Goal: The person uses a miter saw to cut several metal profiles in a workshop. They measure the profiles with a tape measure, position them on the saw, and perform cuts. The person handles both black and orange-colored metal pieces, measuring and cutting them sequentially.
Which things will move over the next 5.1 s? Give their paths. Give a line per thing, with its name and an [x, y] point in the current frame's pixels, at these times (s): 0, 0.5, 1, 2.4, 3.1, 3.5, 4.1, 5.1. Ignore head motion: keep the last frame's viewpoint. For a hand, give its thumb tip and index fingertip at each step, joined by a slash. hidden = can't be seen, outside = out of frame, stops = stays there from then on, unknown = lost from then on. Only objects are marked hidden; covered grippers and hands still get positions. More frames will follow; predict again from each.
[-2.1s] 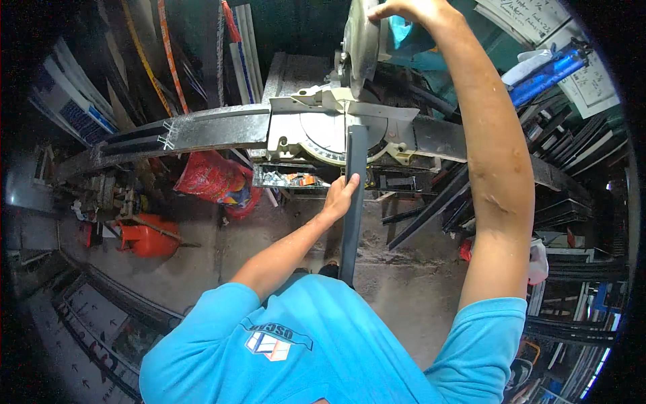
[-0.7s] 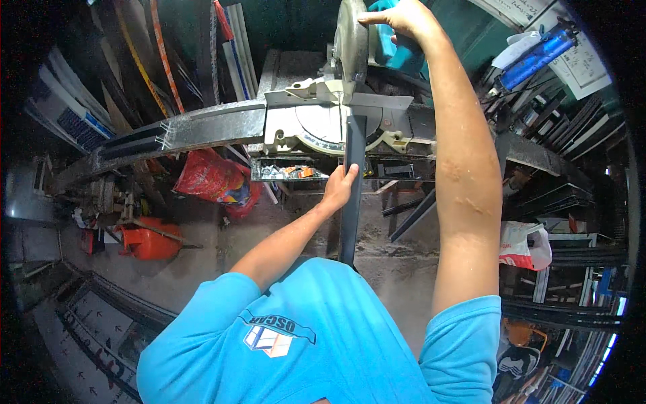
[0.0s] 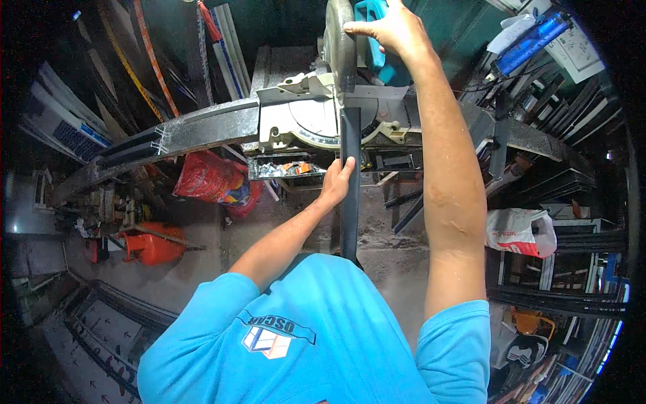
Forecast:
dark metal profile with orange side: [350, 186] [350, 186] [350, 185] [349, 185] [350, 185] [350, 184] [350, 185] [302, 189]
miter saw head with teal handle: [357, 42] [357, 46] [357, 47] [355, 51] [357, 55] [357, 56] [358, 58] [361, 41]
left hand: [350, 157]/[346, 170] [351, 157]/[346, 170] [351, 157]/[347, 170] [350, 157]/[347, 170] [349, 158]/[347, 170] [350, 158]/[348, 170] [349, 157]/[348, 169] [285, 165]/[296, 174]
right hand: [350, 26]/outside [349, 31]/[387, 2] [349, 32]/[386, 3] [347, 38]/[387, 8] [346, 47]/[386, 11] [346, 49]/[386, 14] [346, 53]/[387, 17] [352, 23]/outside

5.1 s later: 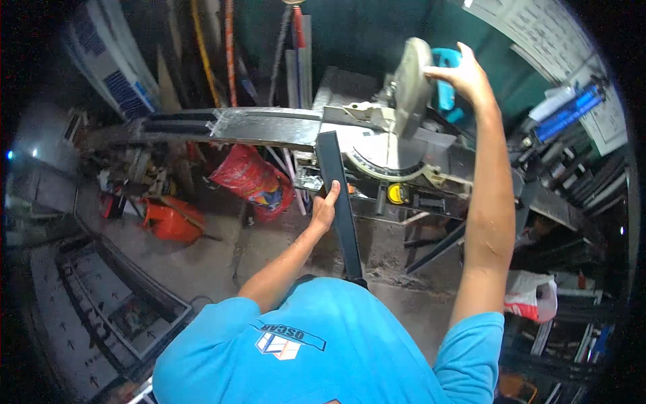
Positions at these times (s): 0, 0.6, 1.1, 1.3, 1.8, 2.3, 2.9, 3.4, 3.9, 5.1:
dark metal profile with orange side: [342, 207] [270, 211] [270, 220] [273, 216] [279, 232] [278, 239] [279, 241] [282, 237] [280, 237] [309, 187]
miter saw head with teal handle: [424, 86] [422, 93] [422, 93] [425, 94] [425, 94] [424, 93] [424, 93] [422, 87] [426, 72] [426, 72]
left hand: [334, 181]/[339, 192] [297, 199]/[278, 182] [292, 212]/[276, 193] [294, 211]/[280, 196] [292, 205]/[291, 217] [287, 204]/[294, 220] [285, 207]/[294, 223] [284, 203]/[293, 222] [286, 205]/[292, 224] [322, 186]/[327, 168]
right hand: [426, 70]/[460, 43] [440, 78]/[461, 51] [444, 75]/[460, 55] [447, 76]/[462, 56] [449, 74]/[463, 55] [451, 71]/[464, 54] [454, 69]/[466, 54] [453, 79]/[456, 65] [365, 156]/[371, 142] [356, 166]/[355, 170]

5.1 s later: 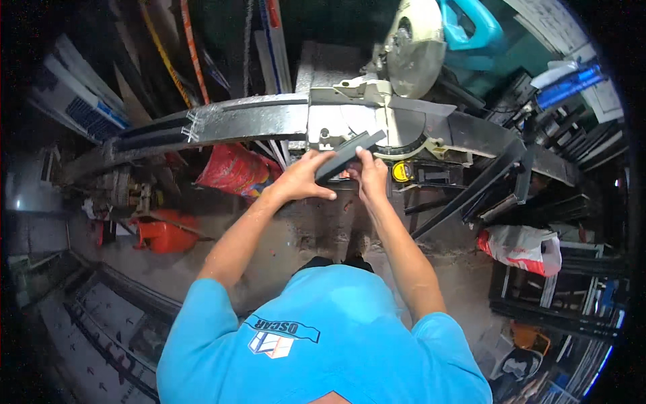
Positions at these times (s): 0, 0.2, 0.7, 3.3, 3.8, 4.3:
dark metal profile with orange side: [308, 180] [298, 144] [289, 110] [287, 106] [287, 106] [293, 109]
miter saw head with teal handle: [431, 42] [431, 42] [431, 42] [431, 42] [431, 42] [427, 69]
left hand: [323, 177]/[324, 155] [330, 145]/[345, 128] [323, 113]/[333, 101] [331, 113]/[331, 99] [333, 114]/[333, 99] [335, 114]/[338, 101]
right hand: [356, 149]/[355, 153] [378, 140]/[373, 144] [428, 194]/[424, 189] unknown

